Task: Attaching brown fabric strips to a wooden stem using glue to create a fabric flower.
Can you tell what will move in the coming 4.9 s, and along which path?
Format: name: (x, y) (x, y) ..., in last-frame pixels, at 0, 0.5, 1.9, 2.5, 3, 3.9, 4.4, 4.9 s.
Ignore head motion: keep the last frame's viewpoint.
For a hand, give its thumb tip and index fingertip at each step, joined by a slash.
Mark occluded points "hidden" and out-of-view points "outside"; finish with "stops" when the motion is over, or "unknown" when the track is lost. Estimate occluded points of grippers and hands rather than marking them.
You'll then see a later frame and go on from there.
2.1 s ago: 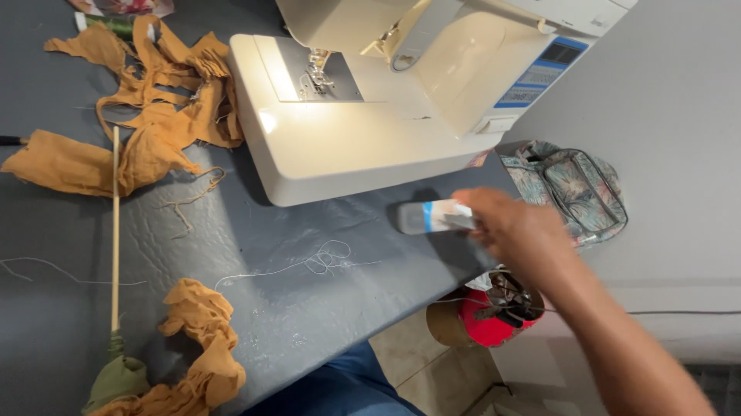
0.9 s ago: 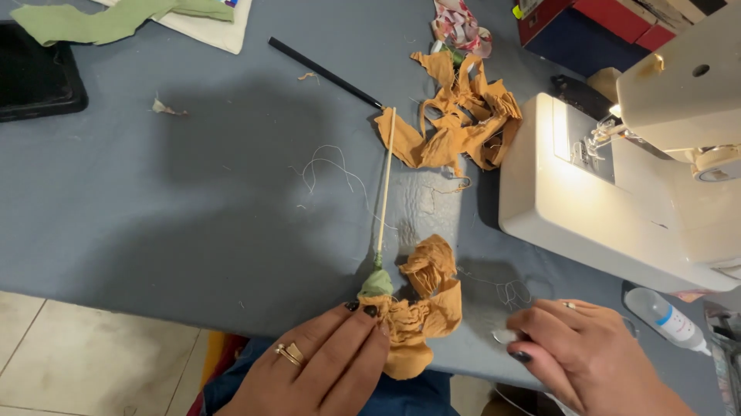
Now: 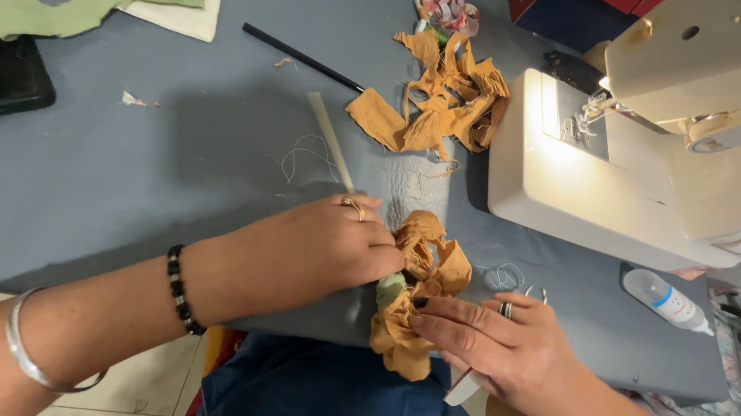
brown fabric flower on wooden stem: (411, 298) (409, 248) (383, 253) (388, 272) (392, 268) (420, 256) (498, 315) (409, 389)
metal scissors: (477, 372) (534, 341) (500, 260) hidden hidden hidden hidden (551, 275)
left hand: (360, 250)/(367, 277) (384, 291)/(445, 260) (341, 274)/(405, 280) (372, 310)/(402, 284) (349, 296)/(355, 289) (370, 304)/(388, 271) outside (428, 398)/(449, 401)
right hand: (441, 348)/(417, 324) (536, 312)/(492, 294) (528, 295)/(521, 278) (428, 282)/(405, 268) (400, 298)/(388, 278) (425, 311)/(408, 262) outside/(623, 374) (500, 385)/(471, 358)

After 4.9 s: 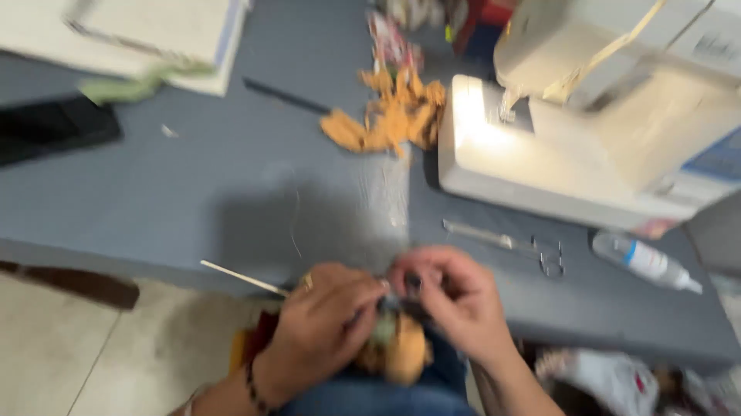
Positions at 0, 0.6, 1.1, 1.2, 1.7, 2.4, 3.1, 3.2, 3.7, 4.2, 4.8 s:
brown fabric flower on wooden stem: (391, 344) (370, 342) (335, 336) (320, 341) (400, 139) (425, 109) (411, 96) (432, 146) (451, 278) (410, 271) (409, 280)
left hand: (371, 298)/(382, 290) (327, 342)/(343, 327) (275, 334)/(291, 329) (250, 341)/(273, 335) (330, 168)/(349, 167) (375, 134)/(383, 126) (353, 144)/(371, 141) (363, 188)/(390, 161) (401, 291)/(401, 254) (364, 273)/(380, 266) (371, 275)/(379, 247)
right hand: (423, 277)/(405, 267) (456, 305)/(473, 274) (373, 308)/(359, 288) (376, 301)/(358, 292) (390, 232)/(388, 178) (443, 140)/(434, 126) (466, 127)/(459, 111) (476, 121)/(465, 115) (451, 246)/(449, 240) (434, 258)/(421, 278) (416, 295)/(403, 258)

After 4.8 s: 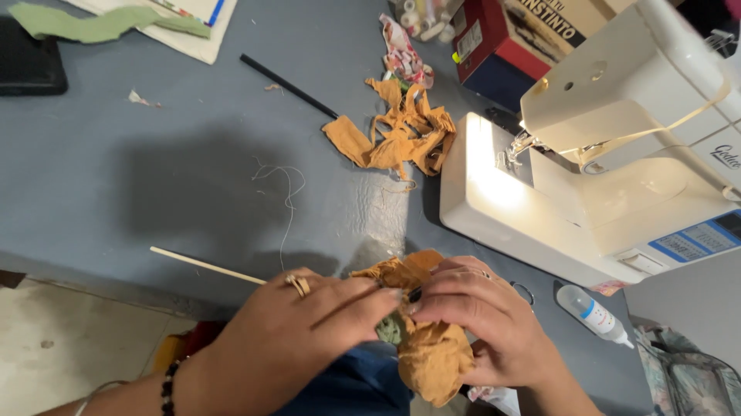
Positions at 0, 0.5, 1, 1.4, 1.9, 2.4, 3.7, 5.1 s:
brown fabric flower on wooden stem: (424, 341) (443, 370) (442, 388) (412, 401) (391, 371) (406, 415) (358, 371) (373, 414)
left hand: (376, 326)/(393, 296) (401, 382)/(415, 354) (406, 397)/(419, 375) (359, 400)/(372, 358) (350, 380)/(348, 336) outside/(376, 396) (342, 390)/(338, 310) outside/(359, 346)
right hand: (433, 362)/(416, 313) (499, 354)/(449, 333) (490, 371)/(453, 364) (480, 344)/(415, 326) outside/(430, 293) (439, 380)/(408, 363) (459, 409)/(397, 337) (424, 376)/(383, 359)

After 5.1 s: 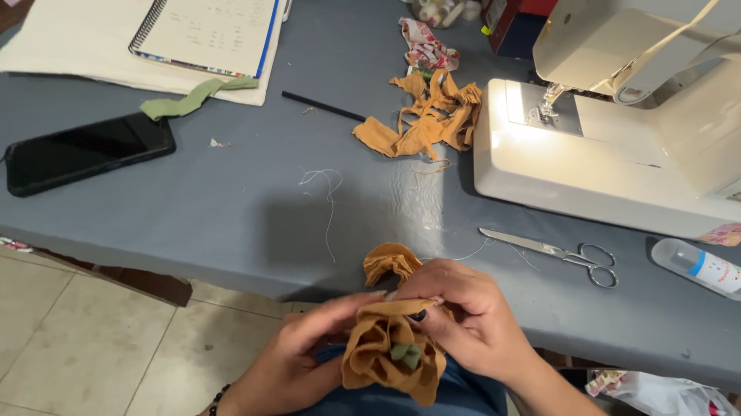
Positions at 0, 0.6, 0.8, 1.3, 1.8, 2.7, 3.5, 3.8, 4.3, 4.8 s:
brown fabric flower on wooden stem: (391, 347) (394, 299) (397, 305) (378, 327) (382, 327) (387, 351) (347, 314) (353, 301) (337, 282) (354, 283)
left hand: (369, 359)/(380, 296) (367, 332)/(367, 278) (370, 344)/(364, 273) (360, 341)/(361, 297) (366, 353)/(363, 289) (368, 366)/(365, 296) (347, 346)/(331, 276) (356, 336)/(332, 272) (345, 318)/(316, 256) (356, 316)/(324, 277)
right hand: (421, 307)/(395, 301) (413, 252)/(387, 260) (425, 253)/(405, 268) (437, 279)/(418, 283) (453, 291)/(432, 283) (438, 321)/(388, 321) (401, 325)/(387, 292) (405, 298)/(399, 295) (396, 357)/(393, 292) (401, 298)/(395, 285)

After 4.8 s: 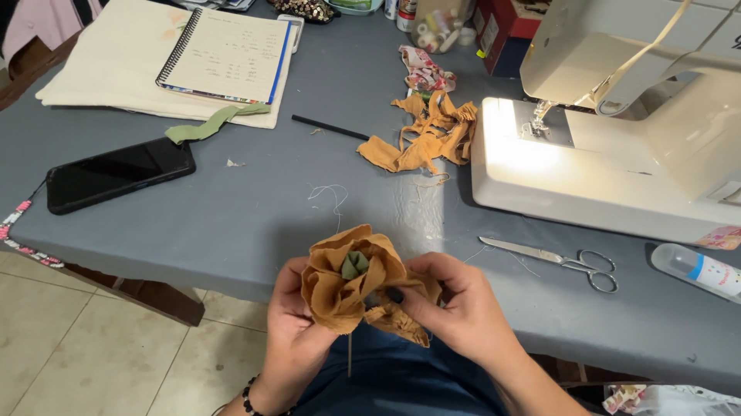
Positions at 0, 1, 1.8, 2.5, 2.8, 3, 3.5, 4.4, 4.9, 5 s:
brown fabric flower on wooden stem: (355, 278) (347, 188) (356, 202) (346, 230) (357, 238) (355, 245) (350, 248) (347, 256) (353, 278) (353, 280)
left hand: (358, 308)/(328, 273) (347, 205)/(339, 193) (356, 235)/(329, 217) (347, 259)/(313, 237) (357, 276)/(322, 245) (351, 279)/(319, 251) (351, 285)/(318, 254) (344, 291)/(311, 264) (350, 302)/(311, 267) (352, 298)/(314, 273)
right hand: (399, 292)/(394, 281) (378, 209)/(379, 206) (384, 216)/(377, 211) (382, 230)/(371, 208) (373, 243)/(366, 209) (384, 234)/(365, 208) (380, 239)/(379, 215) (377, 255)/(382, 251) (377, 294)/(386, 269) (377, 300)/(382, 268)

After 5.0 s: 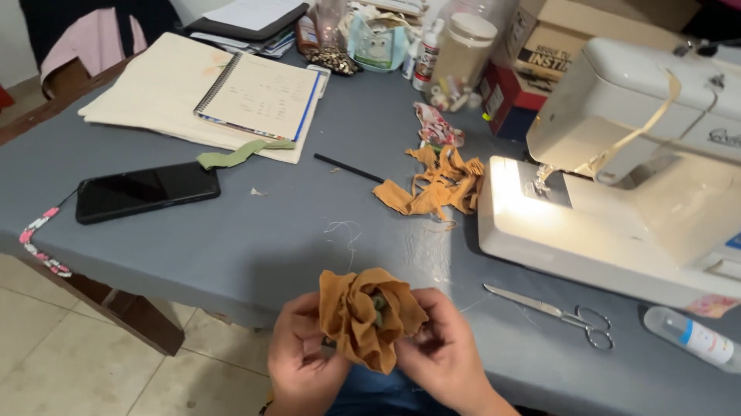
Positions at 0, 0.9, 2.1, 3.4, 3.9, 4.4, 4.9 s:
brown fabric flower on wooden stem: (368, 315) (398, 313) (384, 379) (363, 335) (370, 343) (363, 338) (350, 315)
left hand: (366, 334)/(331, 305) (356, 334)/(336, 314) (376, 399)/(387, 325) (346, 368)/(345, 312) (351, 363)/(368, 339) (355, 364)/(357, 345) (340, 347)/(348, 310)
right hand: (391, 337)/(396, 306) (405, 346)/(414, 291) (414, 323)/(394, 319) (405, 334)/(404, 322) (407, 332)/(396, 324) (400, 349)/(394, 326) (397, 325)/(393, 313)

